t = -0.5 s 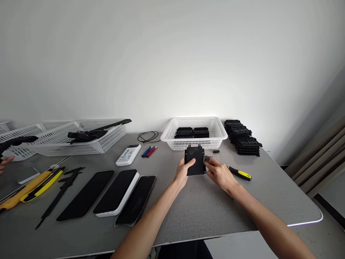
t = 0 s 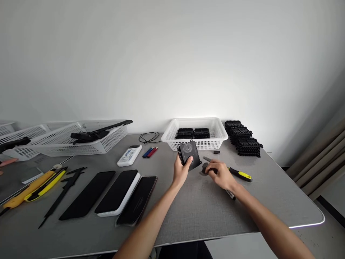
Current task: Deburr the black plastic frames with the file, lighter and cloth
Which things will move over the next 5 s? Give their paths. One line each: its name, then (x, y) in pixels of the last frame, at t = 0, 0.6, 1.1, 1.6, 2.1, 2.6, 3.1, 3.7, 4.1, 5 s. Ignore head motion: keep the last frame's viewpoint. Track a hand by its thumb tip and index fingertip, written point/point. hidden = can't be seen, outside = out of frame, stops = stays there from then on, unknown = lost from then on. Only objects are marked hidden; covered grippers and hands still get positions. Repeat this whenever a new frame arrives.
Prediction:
black plastic frame: (190, 155) (197, 167) (199, 155) (197, 155) (197, 154) (201, 155) (205, 157) (206, 158) (206, 158) (209, 161)
grey cloth: (206, 169) (206, 183) stops
white marker pen: (229, 191) (229, 191) (229, 191) (224, 184) (223, 162) (222, 157) (217, 162) (218, 161) (220, 167) (226, 162)
left hand: (192, 157)/(188, 152) (191, 167)/(192, 166) (197, 160)/(196, 154) (195, 158)/(193, 154) (195, 158)/(191, 153) (198, 161)/(194, 153) (201, 164)/(199, 156) (202, 164)/(200, 156) (202, 163)/(200, 156) (205, 166)/(203, 159)
right hand: (211, 173)/(204, 177) (207, 167)/(203, 161) (212, 164)/(213, 163) (224, 183)/(220, 181) (223, 157)/(220, 154) (213, 159)/(213, 162) (210, 164)/(210, 168) (210, 164)/(211, 167) (212, 165)/(213, 165) (218, 158)/(218, 156)

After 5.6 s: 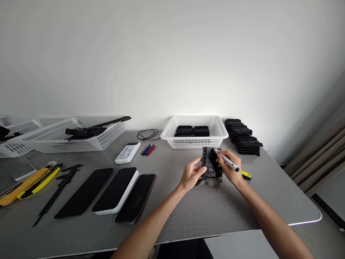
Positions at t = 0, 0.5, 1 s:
black plastic frame: (212, 163) (197, 155) (195, 154)
white marker pen: (227, 160) (226, 173) (222, 175)
left hand: (208, 167)/(206, 159) (193, 156)/(191, 154) (190, 155)/(189, 154)
right hand: (218, 156)/(217, 154) (221, 187)/(219, 163) (227, 182)/(216, 177)

